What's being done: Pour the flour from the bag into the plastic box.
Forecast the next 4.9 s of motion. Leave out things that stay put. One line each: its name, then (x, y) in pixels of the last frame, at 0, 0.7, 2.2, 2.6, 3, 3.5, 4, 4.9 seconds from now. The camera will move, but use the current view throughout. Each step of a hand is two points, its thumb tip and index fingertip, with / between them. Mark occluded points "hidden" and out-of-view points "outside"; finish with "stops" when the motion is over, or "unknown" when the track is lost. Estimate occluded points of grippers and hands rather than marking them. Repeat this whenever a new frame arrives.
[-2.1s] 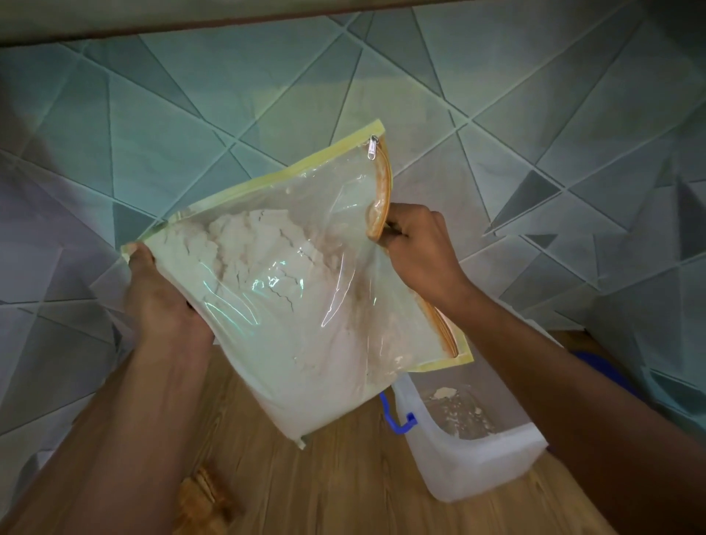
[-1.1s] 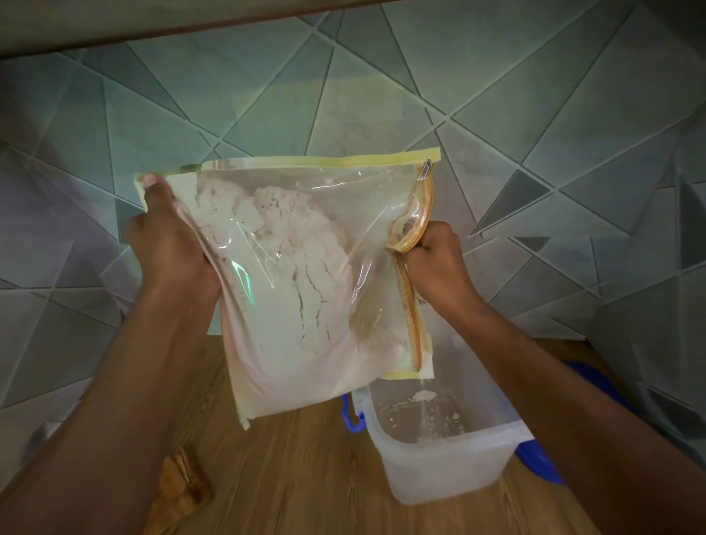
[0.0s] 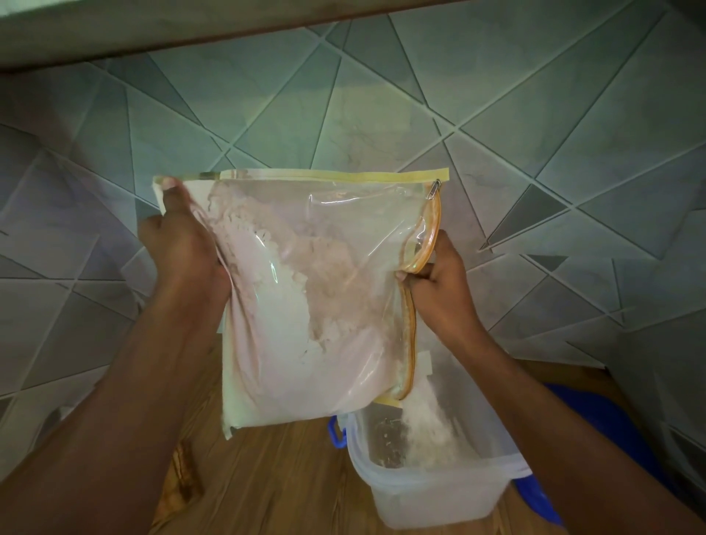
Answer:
clear zippered flour bag: (311, 289) (310, 296) (314, 307) (323, 307) (345, 307) (358, 301) (374, 299) (387, 300)
left hand: (162, 176)/(188, 201) (160, 183)/(182, 210) (181, 199)/(192, 219) (190, 179)/(208, 210) (219, 168)/(235, 198) (246, 158)/(251, 187) (276, 154)/(286, 184) (317, 148)/(323, 179)
right hand: (397, 272)/(409, 247) (402, 277)/(424, 278) (405, 246)/(399, 251) (416, 251)/(410, 255) (428, 265)/(423, 266) (442, 275)/(440, 278) (450, 284)/(446, 283) (459, 299)/(460, 299)

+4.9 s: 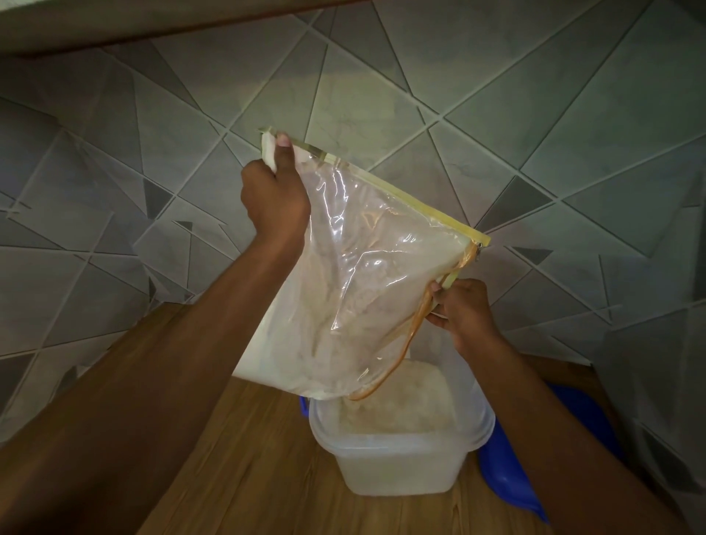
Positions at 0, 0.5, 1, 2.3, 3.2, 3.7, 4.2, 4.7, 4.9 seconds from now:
clear zippered flour bag: (351, 281) (366, 279) (377, 280) (373, 294) (354, 297) (356, 285) (364, 277) (364, 269) (363, 270)
left hand: (278, 134)/(283, 164) (312, 126)/(314, 161) (340, 128)/(340, 168) (349, 149)/(350, 161) (333, 130)/(348, 141) (308, 99)/(326, 115) (325, 90)/(338, 117) (322, 82)/(336, 110) (313, 82)/(332, 98)
right hand: (429, 286)/(431, 286) (435, 294)/(436, 297) (443, 304)/(441, 310) (441, 314)/(468, 321) (444, 304)/(472, 312) (446, 296)/(462, 311) (463, 310)/(461, 319) (461, 311)/(469, 300) (459, 302)/(469, 299)

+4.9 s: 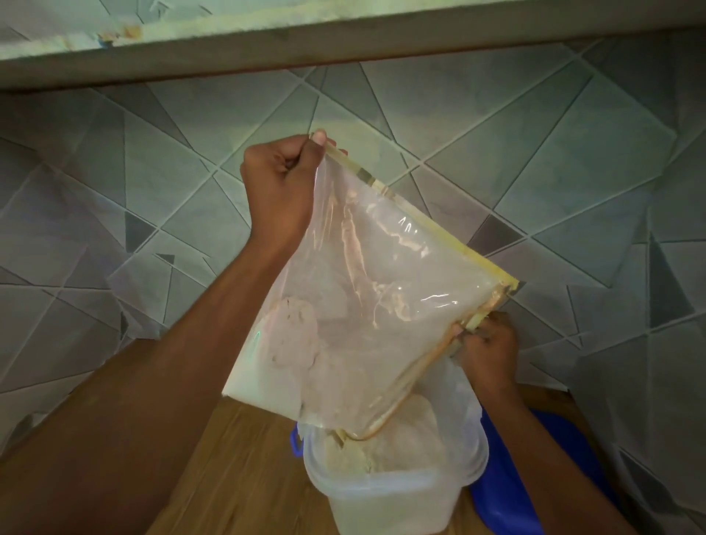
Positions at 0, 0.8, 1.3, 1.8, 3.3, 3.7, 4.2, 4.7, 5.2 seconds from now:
clear zippered flour bag: (359, 303) (354, 309) (344, 317) (343, 321) (364, 317) (373, 314) (389, 315) (394, 322) (398, 315)
left hand: (315, 134)/(331, 147) (317, 140)/(324, 175) (320, 146)/(336, 155) (256, 256)/(265, 251) (197, 333)/(208, 331) (206, 304)/(212, 305) (221, 285)/(222, 288) (232, 270)/(233, 275) (232, 250)/(235, 257)
right hand: (448, 332)/(457, 329) (452, 276)/(500, 240) (334, 170)/(337, 188) (346, 185)/(333, 184) (399, 163)/(393, 169) (430, 162)/(429, 179) (469, 174)/(458, 180) (509, 193)/(506, 209) (513, 193)/(503, 198)

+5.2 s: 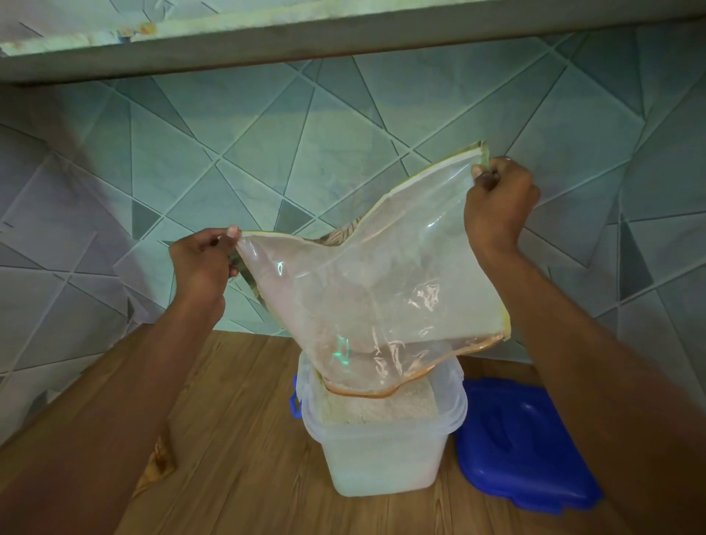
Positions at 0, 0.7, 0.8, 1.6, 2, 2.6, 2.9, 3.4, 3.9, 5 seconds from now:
clear zippered flour bag: (386, 285) (396, 278) (396, 280) (386, 276) (381, 277) (375, 256) (376, 248) (366, 264) (365, 248) (354, 249)
left hand: (237, 228)/(240, 234) (244, 199)/(247, 205) (245, 196)/(249, 203) (228, 195)/(233, 200) (217, 198)/(224, 199) (202, 198)/(211, 208) (207, 196)/(213, 208) (195, 212)/(205, 224) (201, 212)/(205, 219) (196, 224)/(198, 237)
right hand: (487, 174)/(479, 179) (503, 150)/(501, 166) (501, 149)/(499, 165) (485, 147)/(486, 153) (470, 147)/(473, 152) (483, 137)/(488, 140) (487, 132)/(489, 138) (458, 132)/(462, 139) (447, 120)/(450, 126) (415, 111)/(419, 125)

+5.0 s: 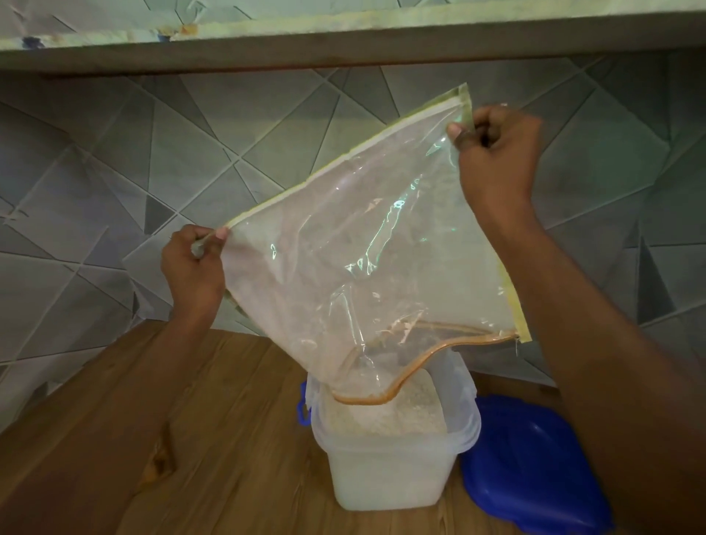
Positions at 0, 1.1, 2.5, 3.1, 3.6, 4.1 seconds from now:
clear zippered flour bag: (377, 259) (320, 218) (315, 256) (296, 251) (277, 324) (278, 353)
left hand: (219, 224)/(220, 237) (233, 231)/(223, 226) (266, 213)/(260, 215) (231, 229)/(226, 226) (200, 293)/(193, 280) (192, 300)/(217, 311)
right hand: (450, 125)/(454, 139) (356, 62)/(366, 68) (388, 267)/(394, 240) (429, 243)/(418, 235) (383, 335)/(349, 299) (380, 370)/(350, 341)

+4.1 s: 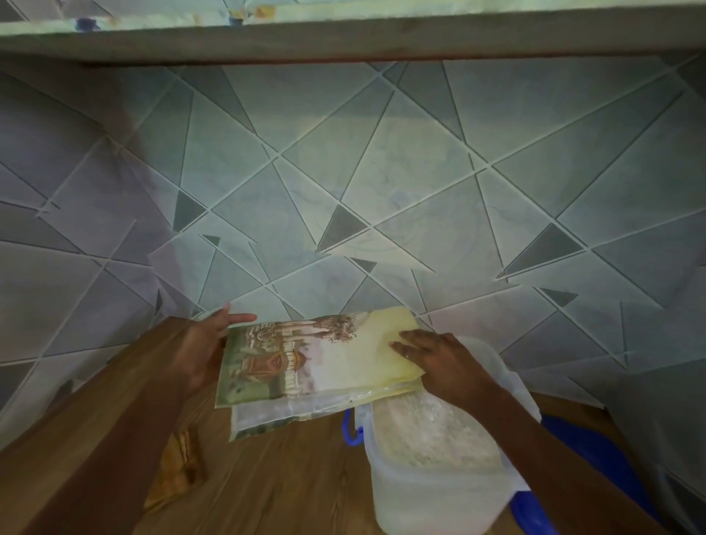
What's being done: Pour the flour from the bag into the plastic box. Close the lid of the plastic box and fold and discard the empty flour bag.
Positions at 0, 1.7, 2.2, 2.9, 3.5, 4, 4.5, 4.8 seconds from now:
clear zippered flour bag: (320, 364) (234, 448) (226, 456) (229, 447) stops
blue plastic lid: (579, 477) (579, 477) (579, 477) (579, 477) (579, 477) (579, 477) (579, 477) (593, 481)
left hand: (236, 306)/(259, 318) (223, 441)/(231, 441) (172, 518)/(179, 516) (249, 451)/(254, 441) outside outside outside/(543, 506) (554, 523)/(519, 498)
right hand: (432, 389)/(398, 356) (231, 345)/(243, 325) (231, 397)/(239, 392) (304, 440)/(303, 423) outside outside outside outside/(663, 525)

